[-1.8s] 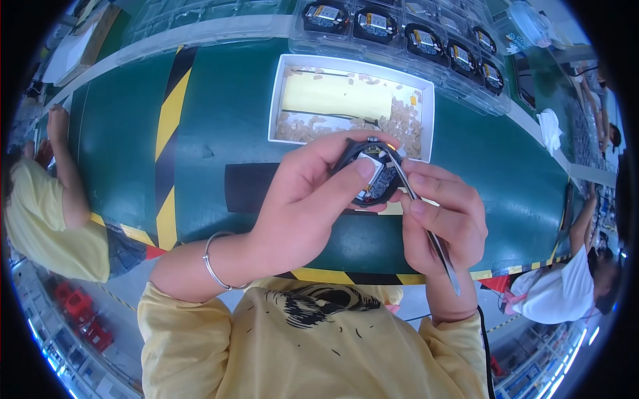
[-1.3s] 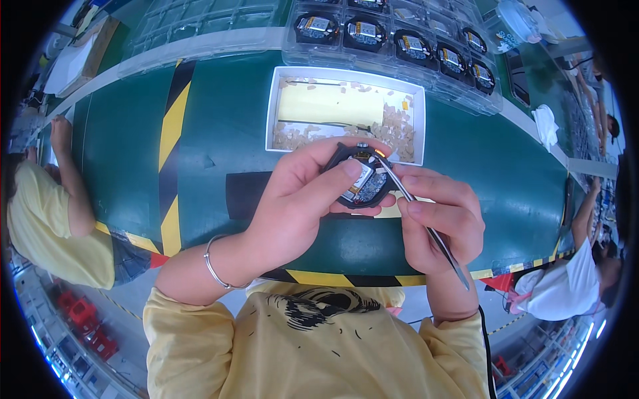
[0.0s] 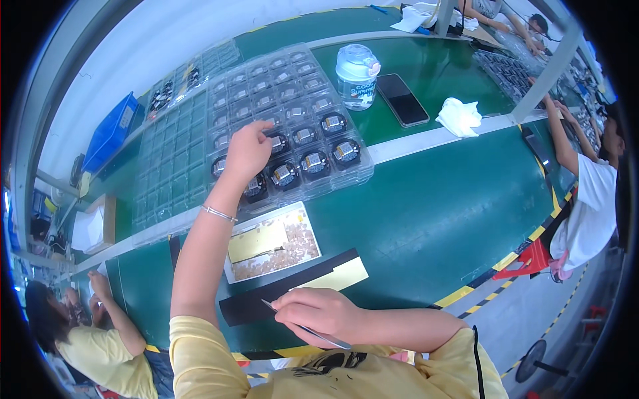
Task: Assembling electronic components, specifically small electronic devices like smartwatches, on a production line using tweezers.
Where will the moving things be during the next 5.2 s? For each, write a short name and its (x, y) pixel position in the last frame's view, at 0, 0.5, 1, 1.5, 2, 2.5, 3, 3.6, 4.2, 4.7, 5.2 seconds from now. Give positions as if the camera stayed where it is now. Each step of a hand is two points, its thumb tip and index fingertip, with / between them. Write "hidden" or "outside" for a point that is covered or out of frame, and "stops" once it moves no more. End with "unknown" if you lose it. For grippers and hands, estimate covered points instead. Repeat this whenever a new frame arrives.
metal tweezers: (308, 328) (308, 315) (326, 311) (320, 301) (314, 299) hidden hidden hidden hidden hidden (325, 294)
left hand: (266, 139)/(268, 127) (261, 304)/(276, 287) outside outside outside outside (302, 397)/(311, 373) outside/(377, 389) outside outside unknown
right hand: (285, 318)/(284, 317) (292, 319)/(284, 316) (303, 300)/(285, 304) (301, 294)/(286, 297) (298, 295)/(283, 296) (308, 290)/(286, 293) (313, 290)/(308, 275) (317, 276)/(312, 273) (315, 283)/(312, 279) (309, 287)/(306, 284) (304, 291)/(300, 287)

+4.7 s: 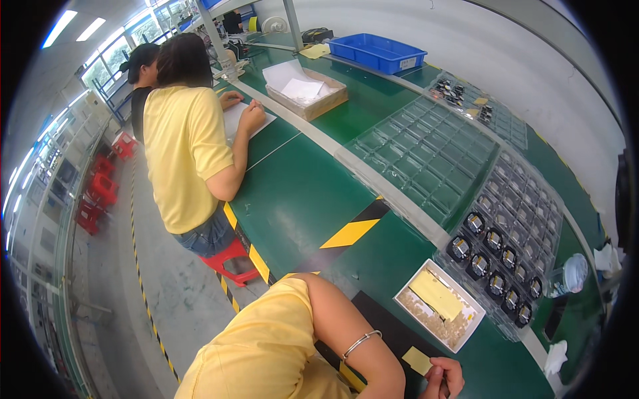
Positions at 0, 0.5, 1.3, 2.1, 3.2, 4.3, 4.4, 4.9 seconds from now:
metal tweezers: hidden (440, 379) (434, 382) (433, 383) (431, 382) (433, 377) (432, 376) (416, 372)
right hand: (437, 365)/(434, 359) (434, 364)/(432, 358) (425, 365)/(427, 359) (427, 363)/(427, 357) (427, 364)/(427, 357) (429, 360)/(428, 355) (428, 360)/(427, 354) (421, 365)/(422, 355)

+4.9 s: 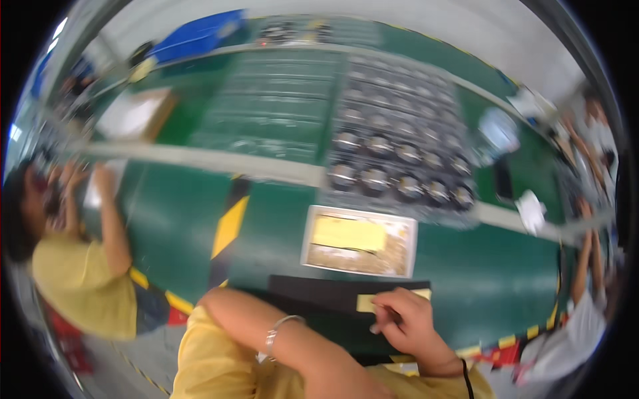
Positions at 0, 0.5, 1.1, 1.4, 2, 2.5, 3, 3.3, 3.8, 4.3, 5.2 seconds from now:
metal tweezers: (385, 319) (371, 325) (365, 309) (365, 308) (361, 307) (359, 308) (358, 308) (358, 308) (362, 318) (367, 324) (370, 324)
left hand: outside outside outside outside outside outside outside outside outside outside (433, 333)/(458, 352)
right hand: (386, 309)/(378, 301) (378, 309)/(379, 302) (372, 303)/(375, 298) (372, 302)/(375, 297) (369, 303)/(372, 298) (367, 304)/(371, 298) (367, 305)/(371, 299) (367, 305)/(370, 301) (369, 312)/(373, 306) (371, 312)/(373, 303) (375, 311)/(374, 304)

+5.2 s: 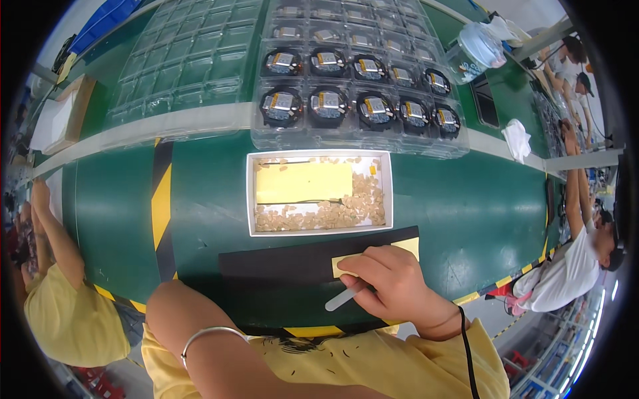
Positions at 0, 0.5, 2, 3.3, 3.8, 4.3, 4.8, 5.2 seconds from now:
metal tweezers: (346, 295) (339, 297) (338, 298) (317, 282) (324, 289) (346, 296) stops
left hand: outside/(474, 396) outside unknown
right hand: (349, 276)/(345, 270) (347, 277)/(346, 271) (346, 279)/(345, 272) (329, 276)/(337, 267) (333, 278)/(334, 271) (348, 277)/(339, 273) stops

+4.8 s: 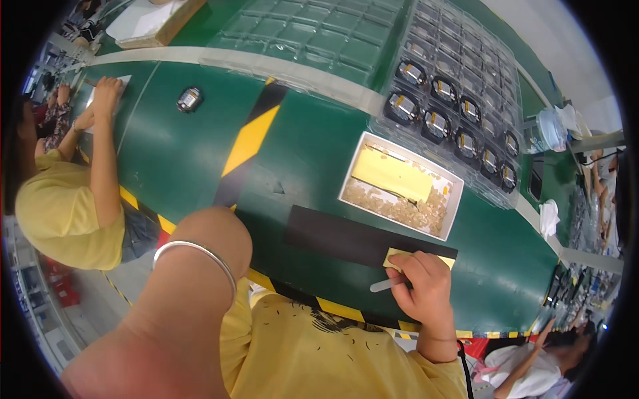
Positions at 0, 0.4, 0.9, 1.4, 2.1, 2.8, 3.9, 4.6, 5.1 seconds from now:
metal tweezers: (386, 284) (389, 284) (389, 290) (457, 273) (445, 292) (456, 287) (444, 289) (468, 260) (483, 275)
black smartwatch case with exposed circuitry: (190, 99) (190, 99) (194, 105) (417, 222) (404, 251) (402, 255) (402, 251) (400, 271) (399, 258)
left hand: (438, 139)/(462, 75) (45, 151)/(37, 134) (195, 115)/(198, 87) (425, 209)/(429, 211) (414, 248)/(423, 235) unknown
right hand: (393, 271)/(394, 262) (397, 270)/(397, 265) (398, 276)/(399, 271) (441, 253)/(447, 244) (422, 258)/(427, 254) (420, 264)/(425, 259) (421, 258)/(425, 251) (454, 232)/(459, 218) (486, 262)/(466, 261)

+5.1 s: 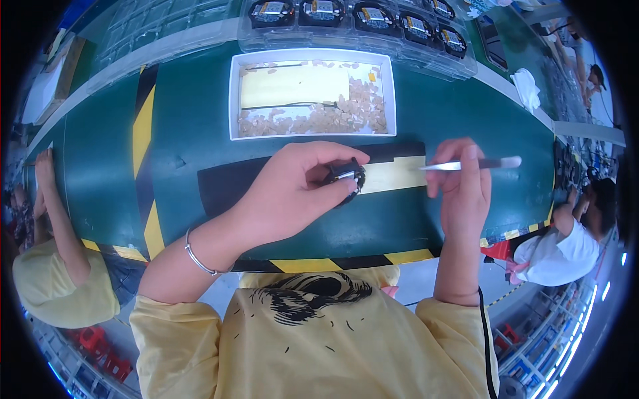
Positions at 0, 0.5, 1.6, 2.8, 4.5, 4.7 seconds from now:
metal tweezers: (469, 165) (446, 173) (451, 147) (422, 179) stops
black smartwatch case with exposed circuitry: (345, 179) (340, 177) (319, 142) hidden hidden hidden
left hand: (350, 187)/(367, 166) (348, 180)/(360, 157) (312, 133)/(328, 110) (312, 198)/(348, 178) unknown
right hand: (466, 148)/(440, 154) (420, 170)/(429, 158) (430, 153)/(441, 138) (392, 178)/(398, 174) (396, 184)/(416, 163) (395, 184)/(415, 163)

